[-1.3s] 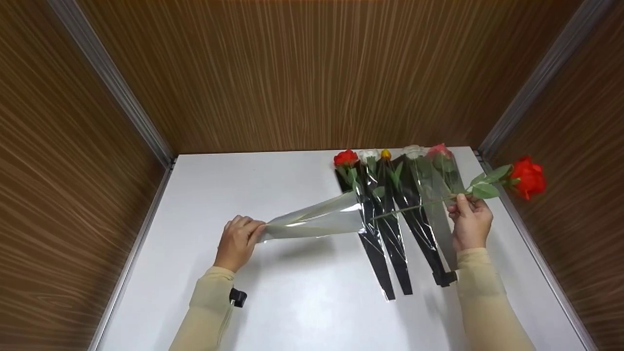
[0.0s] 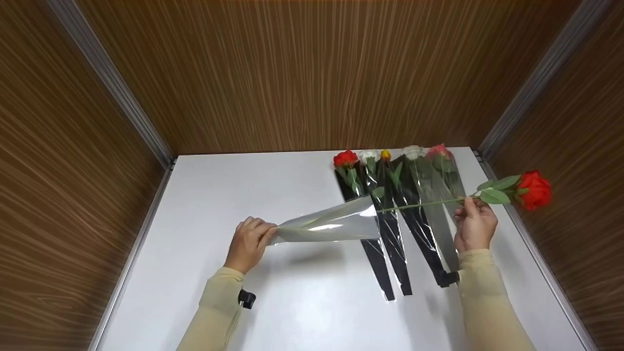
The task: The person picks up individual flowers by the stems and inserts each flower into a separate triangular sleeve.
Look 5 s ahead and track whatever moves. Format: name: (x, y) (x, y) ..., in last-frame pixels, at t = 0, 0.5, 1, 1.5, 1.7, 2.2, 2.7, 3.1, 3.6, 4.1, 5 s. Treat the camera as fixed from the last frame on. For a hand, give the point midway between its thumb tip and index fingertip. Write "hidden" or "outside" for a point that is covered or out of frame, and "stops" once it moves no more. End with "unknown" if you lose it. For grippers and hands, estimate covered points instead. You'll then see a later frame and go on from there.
red rose with long leafy stem: (476, 197) (449, 199) (432, 200) (416, 205) (415, 206) (409, 207) (404, 210) (410, 207) (403, 212) (399, 215) (389, 214)
translucent gray triangular sleeve: (325, 224) (332, 226) (343, 227) (349, 228) (351, 226) (356, 226) (358, 233) (361, 232) (362, 239) stops
left hand: (283, 227) (290, 227) (299, 225) (308, 228) (310, 227) (314, 229) (323, 242) (326, 242) (333, 244) (350, 252) (362, 250)
right hand: (471, 196) (447, 198) (429, 199) (414, 202) (414, 204) (420, 205) (416, 199) (433, 191) (424, 192) (418, 192) (409, 191)

